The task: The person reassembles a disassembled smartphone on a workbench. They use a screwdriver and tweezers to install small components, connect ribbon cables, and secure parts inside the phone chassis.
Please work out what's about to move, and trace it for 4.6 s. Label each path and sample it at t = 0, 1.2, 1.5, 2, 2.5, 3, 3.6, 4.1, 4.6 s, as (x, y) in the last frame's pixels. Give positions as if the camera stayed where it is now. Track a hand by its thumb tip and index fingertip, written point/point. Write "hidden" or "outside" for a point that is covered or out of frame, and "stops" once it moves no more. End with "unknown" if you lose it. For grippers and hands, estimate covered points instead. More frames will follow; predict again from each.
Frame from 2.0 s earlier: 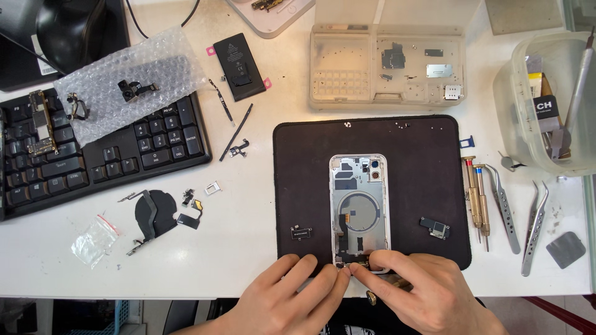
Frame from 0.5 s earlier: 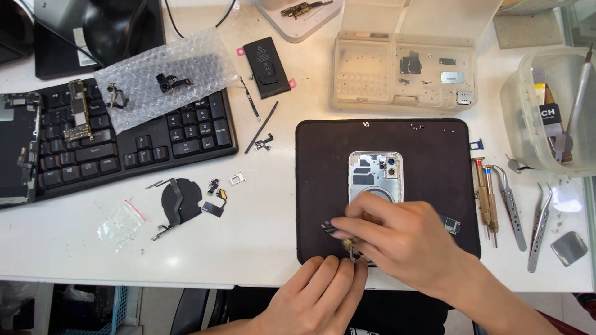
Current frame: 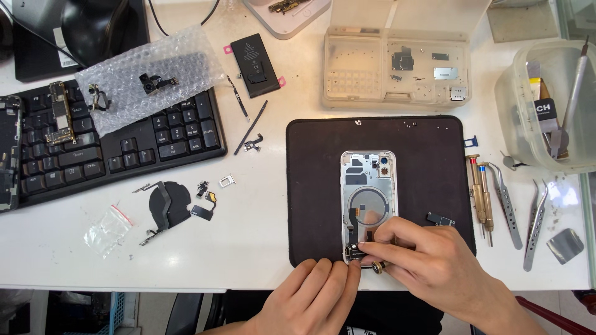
brass screwdriver with dark ring: (374, 267) (376, 266) (373, 264) (372, 264) (372, 264) (374, 264) (377, 268) (381, 277) (381, 279)

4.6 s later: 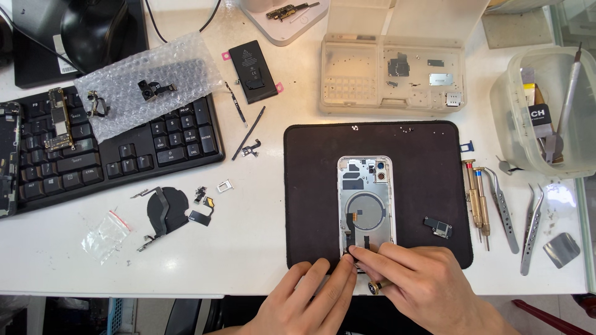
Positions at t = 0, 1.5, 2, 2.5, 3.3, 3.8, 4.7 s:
brass screwdriver with dark ring: (378, 286) (369, 289) (387, 283) (377, 287) (388, 288) (389, 300) (454, 295)
right hand: (377, 275)/(355, 247) (374, 281)/(355, 250) (367, 268)/(358, 244) (369, 275)/(354, 247) (377, 271)/(360, 247) (380, 285)/(366, 259) (434, 262)/(427, 242)

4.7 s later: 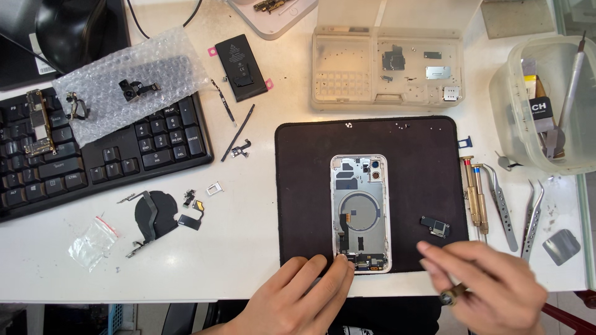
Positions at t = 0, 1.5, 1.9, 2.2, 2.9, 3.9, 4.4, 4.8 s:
black and silver speaker module: (435, 227) (363, 260) (362, 260) (362, 260) (361, 260) (365, 261) (404, 245) (438, 230)
brass screwdriver with dark ring: (453, 294) (405, 278) (399, 276) (396, 268) (390, 268) (392, 269) (429, 254) (490, 237)
left hand: (336, 291)/(345, 270) (336, 293)/(345, 269) (338, 292)/(347, 271) (338, 293)/(347, 270) (342, 282)/(349, 267) (342, 288)/(353, 267) (340, 283)/(350, 265) (346, 281)/(350, 265)
right hand: (432, 260)/(426, 240) (397, 275)/(374, 262) (393, 273)/(371, 253) (393, 271)/(370, 255) (391, 270)/(368, 259) (392, 271)/(373, 256) (401, 261)/(397, 248) (476, 232)/(481, 211)

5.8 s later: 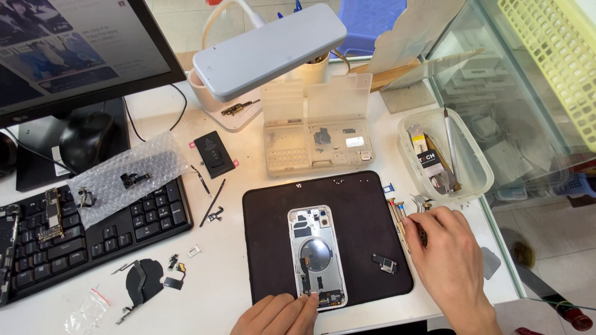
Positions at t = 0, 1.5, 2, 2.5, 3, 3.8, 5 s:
brass screwdriver with blue ring: (405, 216) (433, 202) (453, 212) (442, 213) (398, 138) (374, 136) (345, 275)
right hand: (405, 223)/(412, 220) (440, 199)/(437, 196) (448, 217)/(458, 202) (430, 222)/(462, 179) (389, 145)/(412, 123) (368, 144)/(378, 123) (346, 276)/(357, 239)

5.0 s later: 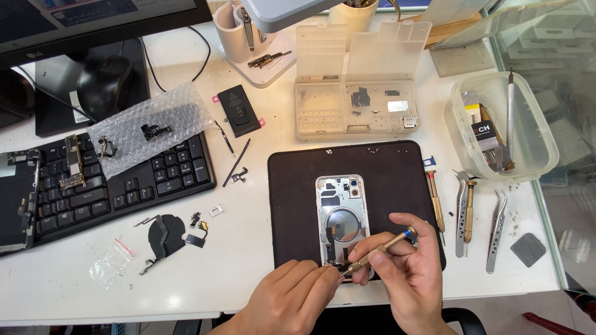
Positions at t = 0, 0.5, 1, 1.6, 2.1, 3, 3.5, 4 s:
brass screwdriver with blue ring: (377, 252) (381, 257) (378, 257) (378, 259) (378, 259) (382, 272) (363, 267) (357, 266)
right hand: (377, 253)/(391, 215) (383, 256)/(402, 220) (379, 258)/(400, 222) (371, 261)/(398, 222) (370, 261)/(397, 222) (374, 271)/(399, 250) (361, 274)/(373, 242) (355, 274)/(364, 245)

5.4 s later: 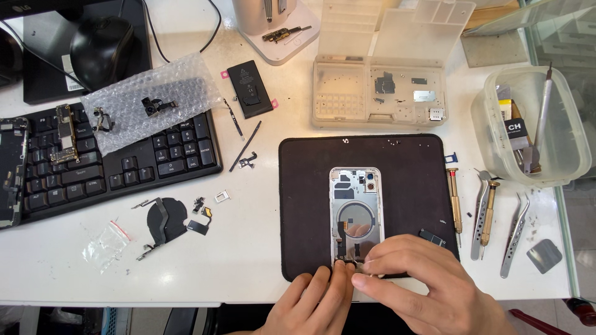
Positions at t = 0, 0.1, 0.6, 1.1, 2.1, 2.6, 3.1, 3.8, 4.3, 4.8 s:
black and silver speaker module: (432, 238) (432, 238) (432, 238) (432, 238) (432, 238) (407, 261) (364, 266) stops
brass screwdriver with blue ring: (366, 269) (366, 268) (367, 275) (406, 264) (465, 247) (439, 275) (392, 274) (394, 273) (391, 264) (390, 262)
left hand: (343, 280)/(347, 266) (341, 282)/(347, 266) (340, 282)/(346, 265) (337, 284)/(344, 265) (341, 289)/(344, 267) (335, 292)/(341, 270) (335, 303)/(346, 278) (338, 297)/(352, 271) (349, 292)/(356, 268) (346, 289)/(355, 270)
right hand: (369, 285)/(354, 271) (370, 284)/(359, 270) (372, 290)/(363, 273) (377, 299)/(360, 274) (440, 264)/(449, 229) (411, 280)/(414, 254) (380, 287)/(379, 264) (382, 280)/(370, 261) (375, 272)/(369, 260) (371, 271)/(369, 260)

